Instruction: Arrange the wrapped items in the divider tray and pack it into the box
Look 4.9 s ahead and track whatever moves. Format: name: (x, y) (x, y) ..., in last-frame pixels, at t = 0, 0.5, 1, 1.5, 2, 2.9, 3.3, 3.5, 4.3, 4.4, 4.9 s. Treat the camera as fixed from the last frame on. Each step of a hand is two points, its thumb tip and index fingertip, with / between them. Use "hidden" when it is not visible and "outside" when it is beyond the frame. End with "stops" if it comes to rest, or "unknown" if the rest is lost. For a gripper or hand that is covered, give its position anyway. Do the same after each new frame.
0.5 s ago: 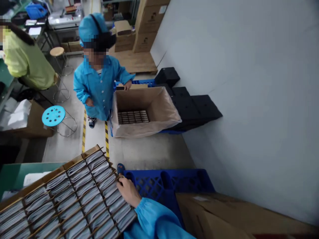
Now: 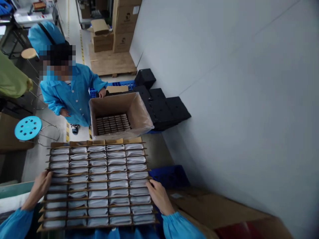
cardboard divider tray of wrapped items: (98, 186) (106, 145) (110, 125) (111, 127) (112, 127) (104, 121) stops
right hand: (147, 183)/(148, 190) (149, 146)/(148, 154) (143, 122)/(146, 129) (123, 101)/(121, 105) (111, 108)/(111, 111) (111, 104)/(112, 107) (110, 103)/(111, 107) (109, 102)/(110, 106) (108, 101)/(109, 106) (108, 101)/(109, 106) (108, 105)/(107, 108)

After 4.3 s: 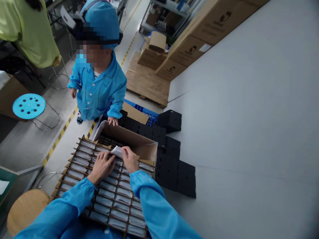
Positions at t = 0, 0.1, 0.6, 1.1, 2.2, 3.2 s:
white wrapped item: (118, 152) (118, 152) (115, 155) stops
right hand: (123, 149)/(121, 150) (123, 149)/(121, 150) (120, 156)/(117, 154) (117, 159)/(112, 158) stops

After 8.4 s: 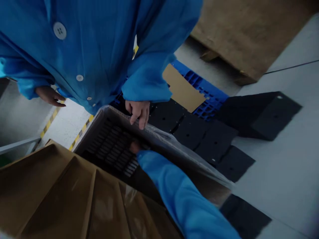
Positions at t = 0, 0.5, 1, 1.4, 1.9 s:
cardboard divider tray of wrapped items: (80, 199) (80, 199) (80, 199) (73, 237) hidden

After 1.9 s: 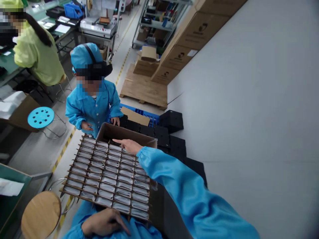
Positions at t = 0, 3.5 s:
cardboard divider tray of wrapped items: (110, 178) (137, 139)
left hand: (127, 228)/(135, 237) (112, 129)/(108, 128)
right hand: (127, 146)/(113, 141) (182, 162)/(178, 157)

